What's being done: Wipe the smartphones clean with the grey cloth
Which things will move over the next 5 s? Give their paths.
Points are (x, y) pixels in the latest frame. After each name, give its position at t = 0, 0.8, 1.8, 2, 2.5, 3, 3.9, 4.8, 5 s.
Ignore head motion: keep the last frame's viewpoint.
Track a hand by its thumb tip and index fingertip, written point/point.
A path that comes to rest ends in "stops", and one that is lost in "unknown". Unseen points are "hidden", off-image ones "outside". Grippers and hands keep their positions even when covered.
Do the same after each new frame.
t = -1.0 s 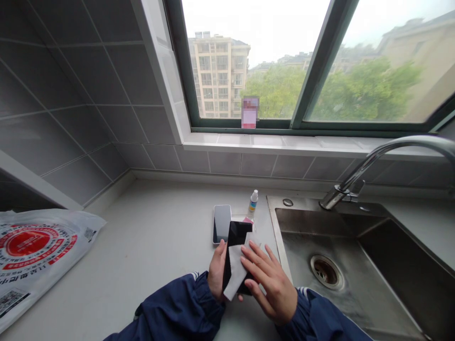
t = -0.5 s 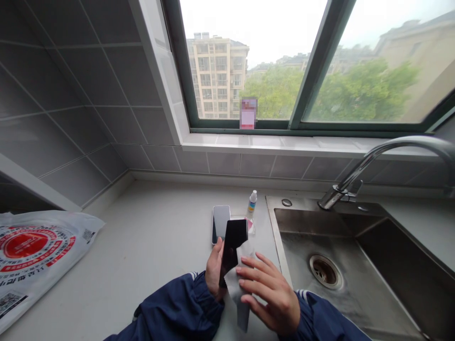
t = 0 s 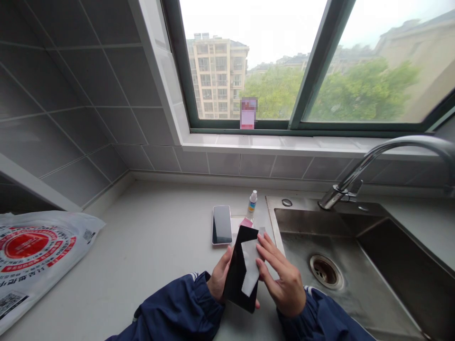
white smartphone with black screen: (243, 269) (252, 282) (254, 284) (255, 288) (252, 281) (245, 267) (250, 269) (247, 265) (247, 261)
grey cloth: (252, 262) (260, 253) (252, 263) (260, 255) (269, 243) (251, 265) (258, 256) (261, 260) (256, 253)
left hand: (232, 246)/(255, 247) (238, 256)/(270, 301) (253, 282)/(267, 314) (262, 311)/(272, 291) (250, 284)/(267, 269) (232, 252)/(263, 265) (241, 261)/(266, 274) (250, 271)/(249, 246) (250, 265)/(244, 237)
right hand: (261, 262)/(255, 245) (269, 244)/(265, 244) (254, 264)/(264, 235) (259, 257)/(262, 245) (273, 242)/(261, 240) (255, 267)/(249, 242) (256, 259)/(259, 239) (258, 261)/(251, 260) (257, 259)/(251, 254)

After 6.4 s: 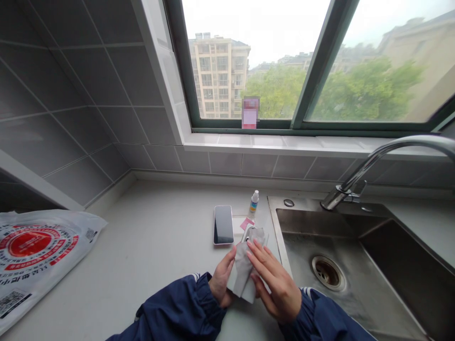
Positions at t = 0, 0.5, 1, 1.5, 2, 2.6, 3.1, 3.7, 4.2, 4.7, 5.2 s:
white smartphone with black screen: (248, 265) (251, 270) (254, 274) (250, 269) (252, 273) (256, 281) (253, 275) (255, 281) (257, 280) (255, 277) (259, 288)
grey cloth: (247, 260) (242, 275) (254, 244) (253, 247) (255, 246) (264, 249) (263, 246) (262, 240) (262, 246) (262, 246) (262, 254)
left hand: (236, 246)/(258, 247) (239, 248)/(263, 250) (238, 251)/(269, 274) (235, 245)/(253, 240) (239, 252)/(265, 258) (248, 267)/(265, 260) (244, 261)/(260, 250) (242, 259)/(263, 254) (245, 262)/(264, 259) (242, 259)/(261, 254) (251, 272)/(269, 267)
right hand: (258, 276)/(247, 253) (245, 287)/(241, 253) (262, 258)/(263, 234) (259, 265)/(257, 241) (259, 261)/(263, 235) (275, 251)/(272, 233) (274, 246)/(270, 239) (275, 250)/(271, 240) (275, 249)/(270, 241) (275, 247)/(270, 242) (274, 252)/(266, 245)

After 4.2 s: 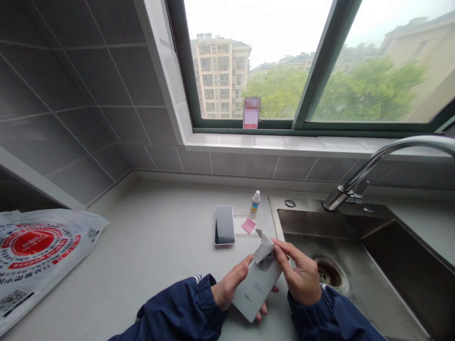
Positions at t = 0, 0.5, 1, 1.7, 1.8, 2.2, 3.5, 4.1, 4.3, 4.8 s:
white smartphone with black screen: (258, 281) (256, 278) (261, 289) (258, 282) (257, 281) (254, 275) (244, 254) (245, 253) (245, 252) (247, 256)
grey cloth: (264, 246) (264, 246) (263, 254) (267, 244) (266, 246) (268, 246) (245, 257) (237, 273) (241, 273) (240, 277)
left hand: (247, 263)/(266, 260) (244, 260)/(262, 255) (253, 273)/(271, 268) (246, 266)/(265, 260) (243, 263)/(264, 256) (237, 255)/(259, 249) (226, 242)/(243, 233) (219, 237)/(245, 233) (219, 238)/(246, 232) (223, 242)/(250, 236)
right hand: (277, 250)/(272, 242) (277, 248)/(272, 243) (276, 253)/(267, 245) (280, 246)/(272, 244) (279, 245)/(273, 242) (283, 246)/(277, 240) (257, 276)/(245, 257) (247, 298)/(235, 287) (248, 288)/(245, 285) (244, 291)/(243, 287)

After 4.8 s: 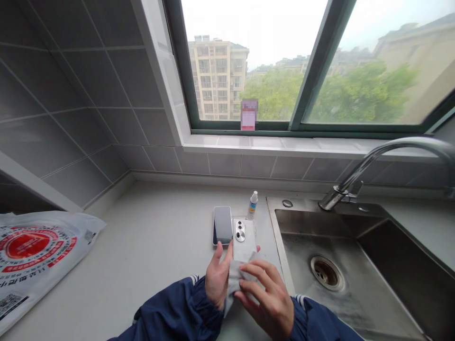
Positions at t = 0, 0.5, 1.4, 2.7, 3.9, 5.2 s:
white smartphone with black screen: (245, 256) (244, 253) (243, 253) (250, 272) (249, 271) hidden
grey cloth: (238, 276) (247, 269) (240, 268) (253, 251) (254, 249) (248, 251)
left hand: (221, 242)/(247, 236) (219, 241)/(245, 233) (218, 240)/(241, 231) (242, 255)/(252, 243) (240, 254)/(251, 243) unknown
right hand: (242, 289)/(241, 286) (243, 290)/(244, 287) (248, 280)/(239, 260) (255, 263)/(262, 235) (261, 259)/(259, 241) (253, 266)/(248, 244)

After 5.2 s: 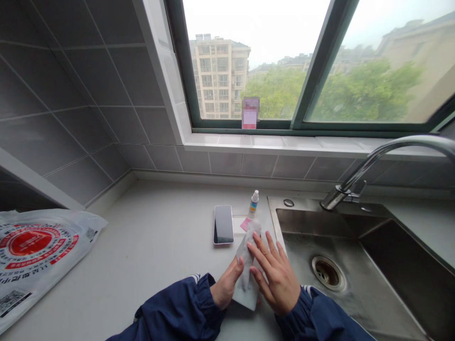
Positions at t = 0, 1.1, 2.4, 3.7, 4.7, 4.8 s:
white smartphone with black screen: hidden (247, 266) (247, 265) (239, 253) (243, 258) (245, 261)
grey cloth: (249, 250) (251, 249) (249, 245) (239, 264) (238, 266) (236, 267)
right hand: (254, 265)/(249, 243) (263, 259)/(259, 238) (260, 263)/(256, 239) (244, 287)/(239, 276) (240, 294)/(236, 284) (237, 301)/(234, 287)

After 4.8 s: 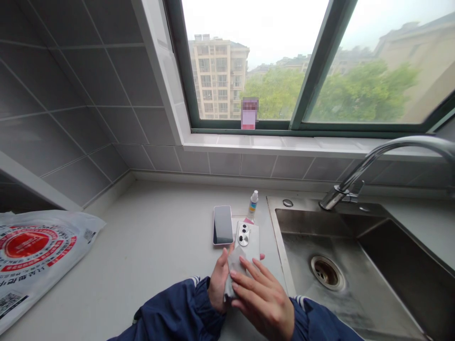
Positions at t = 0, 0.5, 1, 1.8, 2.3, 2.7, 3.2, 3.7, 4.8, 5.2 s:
white smartphone with black screen: (245, 261) (251, 274) (253, 278) (253, 276) (250, 272) (246, 264) (246, 263) (245, 258) (246, 249) (250, 244)
grey cloth: (235, 267) (251, 252) (248, 266) (258, 251) (262, 244) (259, 239) (257, 240) (268, 246) (265, 282) (270, 280)
left hand: (227, 246)/(247, 239) (237, 255)/(251, 243) (238, 263)/(254, 251) (240, 267)/(257, 250) (236, 262)/(252, 245) (233, 254)/(244, 239) (233, 251)/(243, 238) (233, 249)/(243, 237) (236, 246)/(230, 226) (230, 241)/(223, 223)
right hand: (236, 302)/(234, 288) (260, 262)/(256, 240) (253, 273)/(244, 256) (274, 254)/(268, 237) (274, 243)/(269, 238) (263, 250)/(259, 257) (261, 255)/(259, 263) (270, 255)/(276, 266) (255, 260)/(249, 261) (259, 252)/(253, 253)

